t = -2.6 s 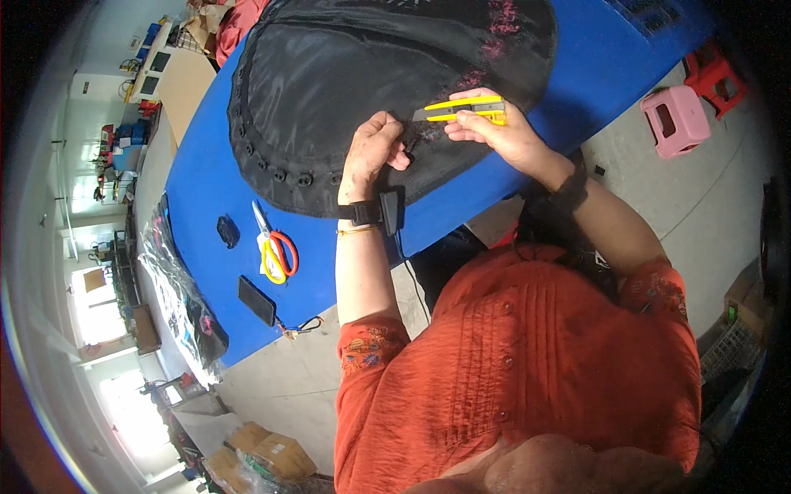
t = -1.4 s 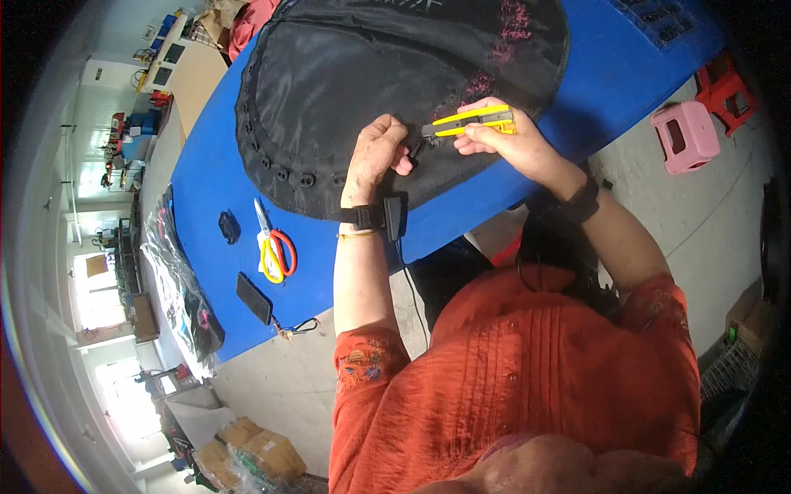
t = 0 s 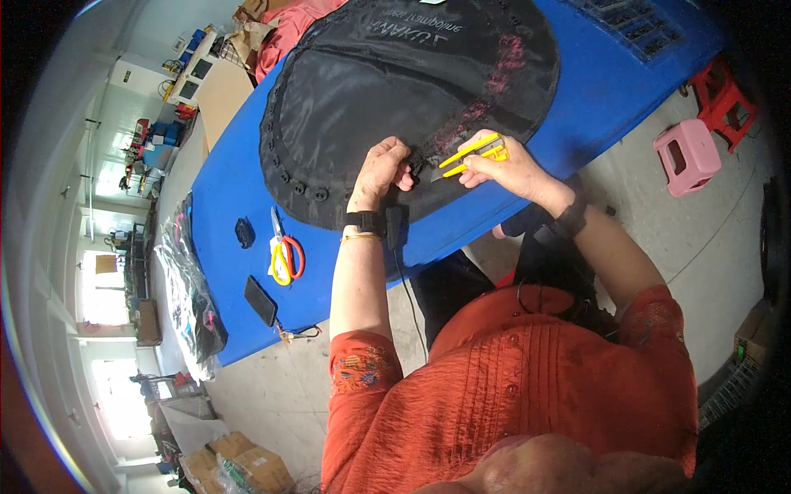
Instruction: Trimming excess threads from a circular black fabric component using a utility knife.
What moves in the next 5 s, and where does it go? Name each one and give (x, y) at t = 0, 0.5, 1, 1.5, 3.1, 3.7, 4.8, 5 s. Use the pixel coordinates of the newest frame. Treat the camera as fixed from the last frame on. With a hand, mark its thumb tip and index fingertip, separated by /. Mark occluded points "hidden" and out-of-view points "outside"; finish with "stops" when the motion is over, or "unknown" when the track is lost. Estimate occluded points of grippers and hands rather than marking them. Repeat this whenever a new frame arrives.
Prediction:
yellow utility knife: (471, 156) (471, 149) (471, 152) (471, 151) (481, 151) (491, 150) (496, 139) (493, 142)
left hand: (406, 149)/(406, 154) (406, 150)/(407, 156) (405, 152)/(405, 156) (408, 153)/(408, 159) (422, 151)/(418, 160) (285, 148)/(297, 135) (309, 230)/(326, 161) (258, 259)/(262, 209)
right hand: (467, 159)/(461, 152) (468, 153)/(462, 146) (466, 155)/(462, 147) (468, 156)/(464, 148) (480, 151)/(474, 139) (485, 150)/(480, 139) (497, 139)/(493, 130) (490, 143)/(488, 133)

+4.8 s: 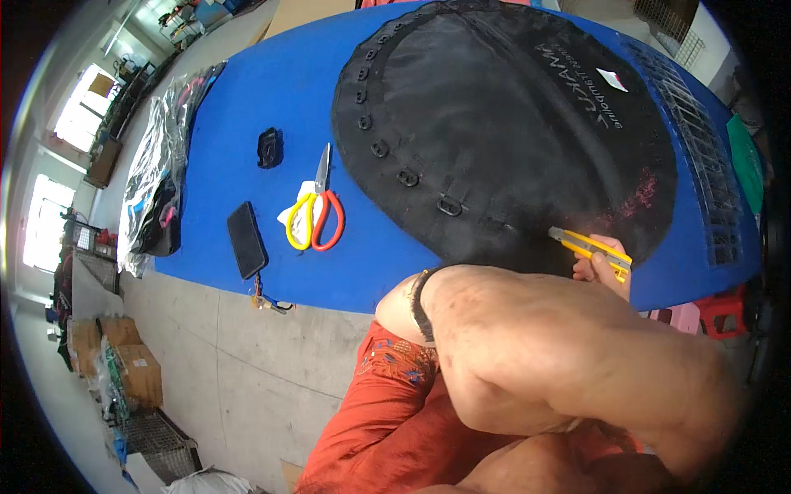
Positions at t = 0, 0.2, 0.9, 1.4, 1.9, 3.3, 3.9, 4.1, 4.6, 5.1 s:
yellow utility knife: (593, 248) (588, 248) (586, 249) (597, 249) (573, 238) (586, 252) (593, 251) (583, 249) stops
left hand: (643, 397)/(704, 359) (597, 424)/(681, 391) (527, 426)/(562, 450) (377, 373)/(458, 403) (613, 345)/(682, 346) (619, 442)/(641, 463) (663, 421)/(625, 443) (648, 397)/(646, 390) (522, 471)/(551, 444) (505, 484)/(524, 461)
right hand: (597, 251)/(593, 237) (590, 250)/(587, 235) (591, 249)/(587, 235) (593, 249)/(588, 234) (584, 254)/(572, 244) (584, 252)/(582, 237) (593, 250)/(590, 236) (582, 250)/(581, 235) stops

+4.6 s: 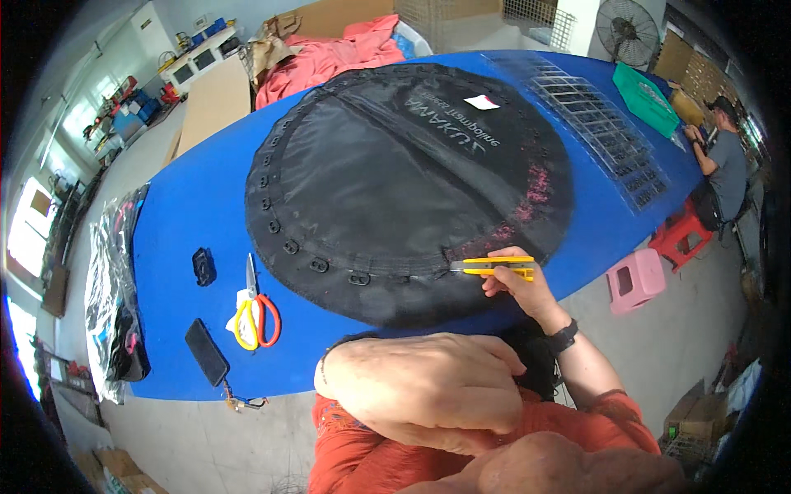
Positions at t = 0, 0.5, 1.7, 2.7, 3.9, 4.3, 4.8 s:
left hand: (483, 459)/(502, 430) (465, 472)/(484, 451) (532, 446)/(530, 428) (444, 249)/(424, 261) (431, 257)/(425, 265) stops

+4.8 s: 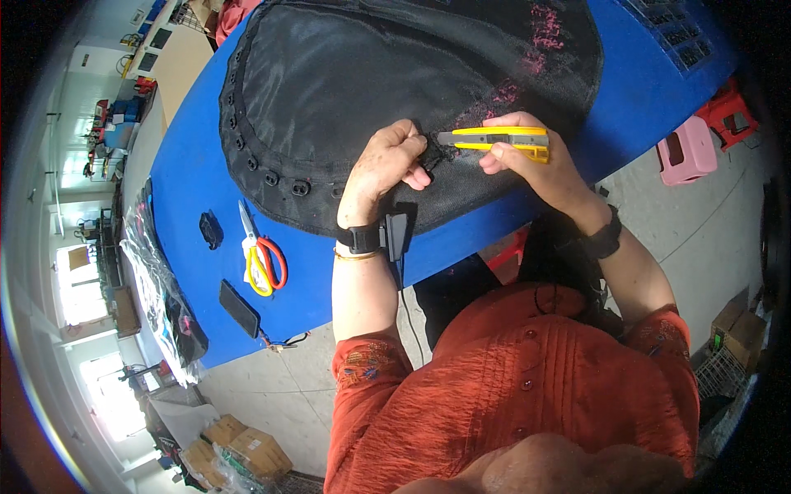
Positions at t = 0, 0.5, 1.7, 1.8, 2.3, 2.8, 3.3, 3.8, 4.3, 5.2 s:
yellow utility knife: (498, 140) (499, 143) (505, 160) (504, 157) (501, 132) (497, 130) (496, 129) (493, 128) (491, 127) (498, 137)
right hand: (499, 147)/(488, 127) (500, 152)/(490, 134) (504, 168)/(496, 151) (504, 166)/(495, 151) (505, 138)/(495, 118) (499, 137)/(490, 117) (496, 136)/(486, 114) (495, 137)/(483, 114) (492, 139)/(479, 114) (501, 146)/(489, 126)

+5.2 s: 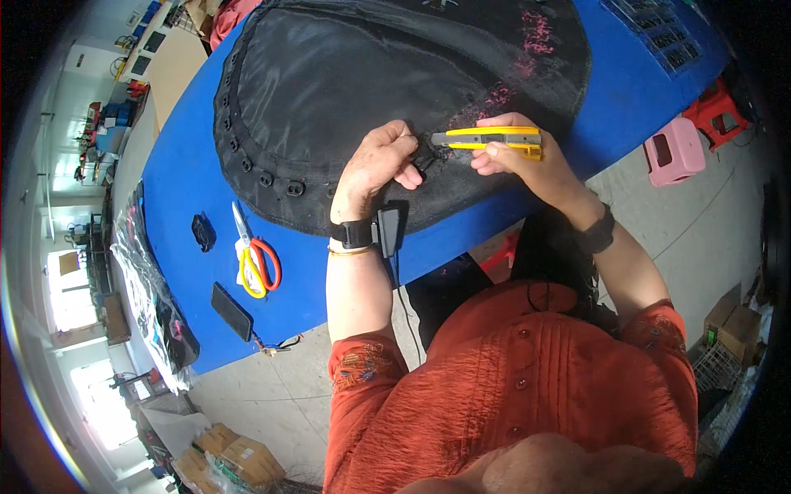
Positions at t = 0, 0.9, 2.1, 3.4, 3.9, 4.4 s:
yellow utility knife: (491, 138) (495, 164) (495, 135) (489, 135) (490, 146) (494, 165)
right hand: (493, 146)/(481, 128) (495, 171)/(482, 160) (497, 139)/(488, 122) (493, 142)/(479, 126) (494, 151)/(480, 132) (495, 172)/(481, 154)

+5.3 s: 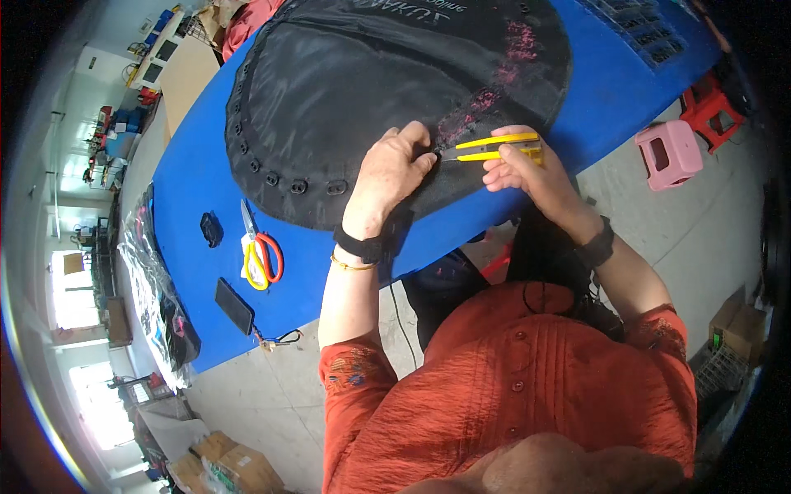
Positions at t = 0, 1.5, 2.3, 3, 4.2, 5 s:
yellow utility knife: (496, 148) (484, 170) (470, 162) (464, 164) (453, 181) (480, 178)
left hand: (430, 155)/(418, 141) (410, 156)/(406, 163) (413, 157)/(408, 164) (415, 155)/(410, 162) (410, 159)/(407, 165) (424, 154)/(420, 160)
right hand: (506, 147)/(495, 136) (493, 187)/(488, 166) (478, 181)/(468, 151) (468, 183)/(461, 155) (460, 204)/(453, 171) (491, 198)/(479, 167)

